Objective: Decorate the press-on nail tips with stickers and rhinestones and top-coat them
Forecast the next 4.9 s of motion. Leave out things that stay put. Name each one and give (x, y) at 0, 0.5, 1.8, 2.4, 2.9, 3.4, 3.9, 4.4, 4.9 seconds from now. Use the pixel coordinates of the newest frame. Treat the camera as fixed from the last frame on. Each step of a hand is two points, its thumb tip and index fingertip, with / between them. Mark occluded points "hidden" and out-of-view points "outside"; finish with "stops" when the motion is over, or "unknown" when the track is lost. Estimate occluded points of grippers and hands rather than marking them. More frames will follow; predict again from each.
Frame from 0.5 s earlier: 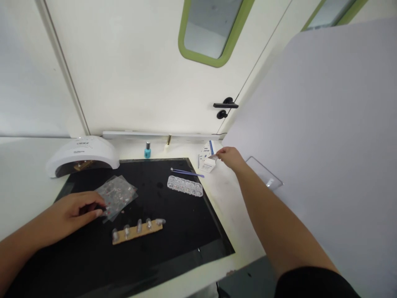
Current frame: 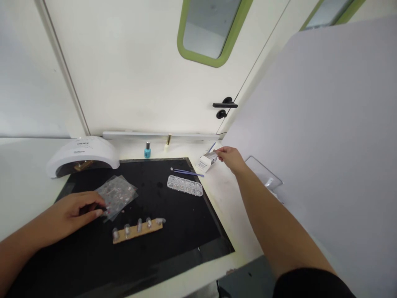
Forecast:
white alcohol pad packet: hidden hidden hidden hidden (227, 152) (139, 225) (135, 240) (135, 263) (132, 263)
right hand: (249, 153)/(250, 152) (246, 157)/(247, 155) (244, 159)/(246, 157) (247, 157)/(249, 154) (260, 151)/(262, 151) (195, 196)/(198, 203) (179, 213)/(186, 219) (174, 230)/(189, 239) (177, 235)/(185, 248)

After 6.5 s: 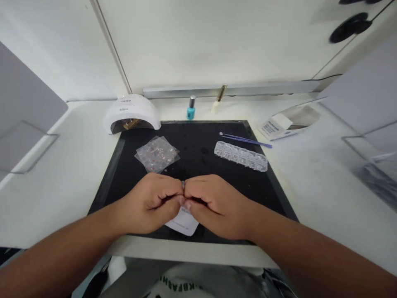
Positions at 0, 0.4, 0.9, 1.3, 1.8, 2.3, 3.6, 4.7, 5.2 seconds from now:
white alcohol pad packet: (183, 220) (178, 221) (178, 219) (179, 212) (180, 207) (190, 197) (185, 212) (178, 223) (179, 215)
left hand: (217, 198)/(205, 209) (219, 198)/(207, 214) (216, 196)/(205, 216) (212, 192)/(205, 212) (210, 190)/(202, 209) (212, 182)/(208, 198) (219, 195)/(210, 211) (218, 204)/(202, 223) (212, 205)/(201, 224)
right hand: (221, 200)/(231, 213) (224, 206)/(231, 224) (222, 213)/(223, 216) (223, 208)/(226, 217) (227, 206)/(229, 218) (236, 181)/(249, 199) (223, 196)/(236, 210) (221, 216)/(231, 227) (221, 216)/(227, 225)

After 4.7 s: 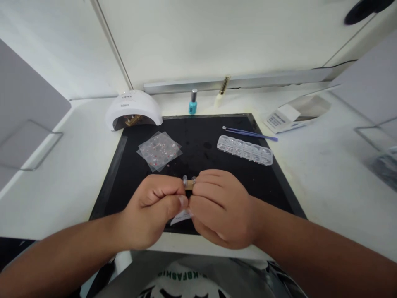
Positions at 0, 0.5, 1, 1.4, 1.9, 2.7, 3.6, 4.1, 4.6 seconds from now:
white alcohol pad packet: (182, 216) (183, 208) (182, 204) (186, 213) (183, 215) (181, 209) (185, 204) (189, 205) (192, 203)
left hand: (221, 198)/(205, 216) (215, 199)/(204, 217) (214, 193)/(204, 210) (226, 193)/(209, 211) (220, 188)/(205, 209) (206, 186)/(201, 208) (212, 196)/(221, 183) (214, 198)/(223, 201) (216, 200)/(226, 202)
right hand: (224, 209)/(234, 221) (224, 209)/(230, 218) (227, 207)/(231, 217) (228, 196)/(241, 210) (227, 199)/(245, 220) (232, 207)/(242, 227) (233, 200)/(246, 214) (227, 202)/(236, 214) (226, 208)/(235, 218)

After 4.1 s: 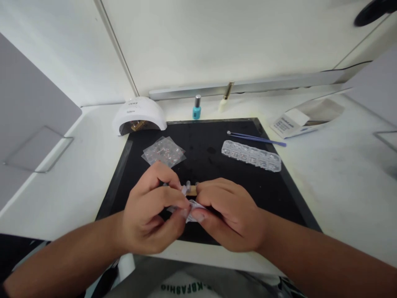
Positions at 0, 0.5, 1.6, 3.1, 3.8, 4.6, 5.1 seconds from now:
white alcohol pad packet: (191, 210) (194, 208) (195, 201) (197, 192) (191, 186) (194, 196) (194, 200)
left hand: (216, 204)/(224, 207) (218, 206)/(228, 209) (224, 202)/(226, 209) (211, 195)/(218, 202) (205, 187)/(211, 191) (218, 188)/(217, 189) (224, 188)/(221, 196)
right hand: (229, 209)/(238, 221) (228, 214)/(237, 226) (231, 207)/(238, 209) (238, 186)/(247, 192) (246, 168)/(248, 183) (233, 189)/(238, 198) (230, 192)/(238, 204)

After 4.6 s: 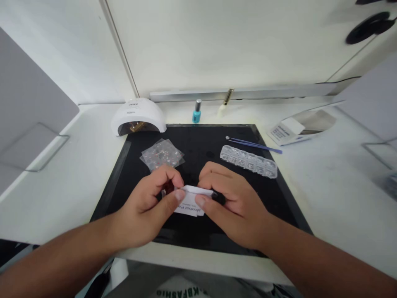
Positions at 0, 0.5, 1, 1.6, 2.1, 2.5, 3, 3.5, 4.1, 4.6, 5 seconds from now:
white alcohol pad packet: (192, 200) (192, 205) (193, 212) (191, 214) (188, 202) (189, 207) (192, 221) (192, 223) (191, 222) (194, 214) (193, 216)
left hand: (217, 193)/(216, 194) (224, 194)/(220, 201) (222, 203)/(220, 213) (222, 200)/(213, 216) (220, 207)/(220, 207) (224, 212)/(224, 207) (223, 208)/(218, 221) (227, 212)/(214, 228) (226, 203)/(218, 222) (226, 202)/(216, 214) (223, 205)/(216, 222)
right hand: (232, 194)/(237, 204) (229, 198)/(237, 210) (228, 201)/(239, 221) (226, 201)/(240, 216) (232, 196)/(235, 208) (233, 204)/(238, 214) (227, 210)/(238, 224) (227, 218)/(240, 233) (235, 213)/(243, 232) (239, 206)/(249, 224) (226, 210)/(245, 225)

